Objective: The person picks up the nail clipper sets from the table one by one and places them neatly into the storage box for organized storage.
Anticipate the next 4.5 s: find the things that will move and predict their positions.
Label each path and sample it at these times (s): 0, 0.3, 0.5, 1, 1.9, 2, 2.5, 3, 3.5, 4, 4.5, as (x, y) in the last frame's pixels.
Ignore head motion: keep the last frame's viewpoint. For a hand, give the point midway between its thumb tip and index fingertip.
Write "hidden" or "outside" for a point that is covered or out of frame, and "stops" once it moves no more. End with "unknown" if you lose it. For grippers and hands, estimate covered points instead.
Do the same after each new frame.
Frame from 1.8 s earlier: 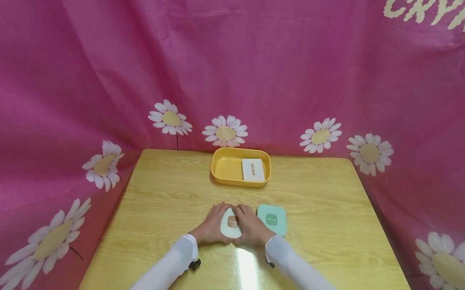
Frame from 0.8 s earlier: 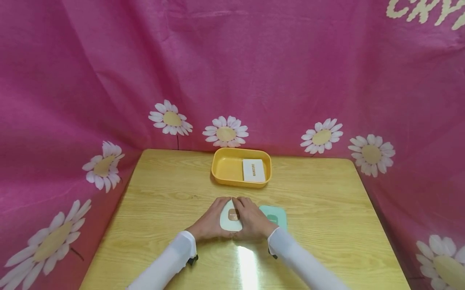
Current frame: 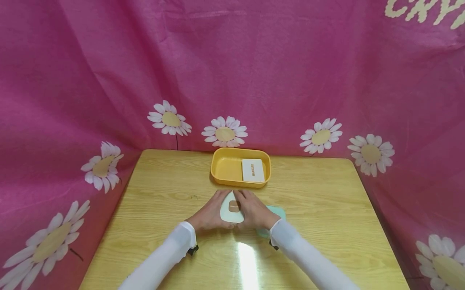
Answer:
white nail clipper case with brown label: (233, 207) (233, 200) (234, 194) (236, 189) (241, 185) (241, 185) (243, 184) (240, 181) (238, 174) (237, 166) (236, 164)
left hand: (237, 204) (238, 196) (238, 192) (233, 172) (220, 166) (219, 166) stops
right hand: (236, 205) (237, 198) (238, 193) (239, 188) (245, 184) (245, 184) (246, 183) (243, 180) (241, 174) (240, 167) (238, 164)

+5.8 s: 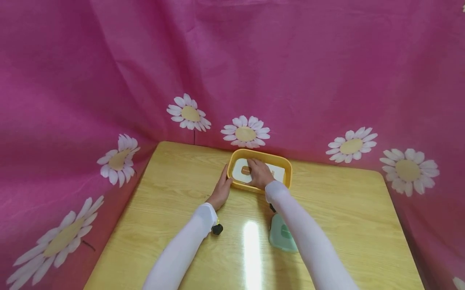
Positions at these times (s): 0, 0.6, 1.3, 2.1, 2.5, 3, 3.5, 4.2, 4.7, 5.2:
left hand: (232, 169) (233, 170) (232, 175) (250, 200) (271, 215) (283, 223) stops
right hand: (248, 172) (252, 172) (262, 165) (291, 198) (295, 216) (292, 226) (288, 228) stops

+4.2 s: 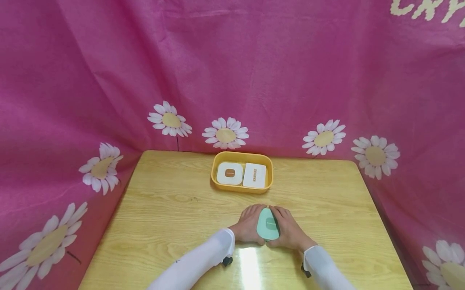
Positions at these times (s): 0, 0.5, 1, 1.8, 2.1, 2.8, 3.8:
mint green nail clipper case: (270, 224) (269, 223) (269, 224) (268, 224) (267, 220) (267, 213) (275, 206)
left hand: (267, 220) (269, 220) (269, 220) (267, 219) (264, 216) (263, 207) (224, 167)
right hand: (269, 220) (268, 219) (269, 221) (268, 220) (267, 217) (267, 210) (274, 203)

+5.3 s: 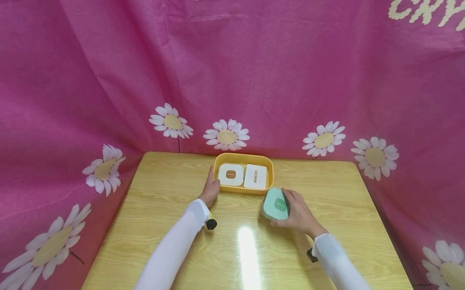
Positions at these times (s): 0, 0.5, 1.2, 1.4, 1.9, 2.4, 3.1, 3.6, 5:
mint green nail clipper case: (278, 205) (272, 196) (271, 186) (268, 184) (264, 178) (261, 173) (257, 168) (255, 173) (255, 174)
right hand: (277, 202) (272, 194) (270, 185) (268, 183) (264, 177) (261, 172) (257, 168) (255, 172) (257, 172)

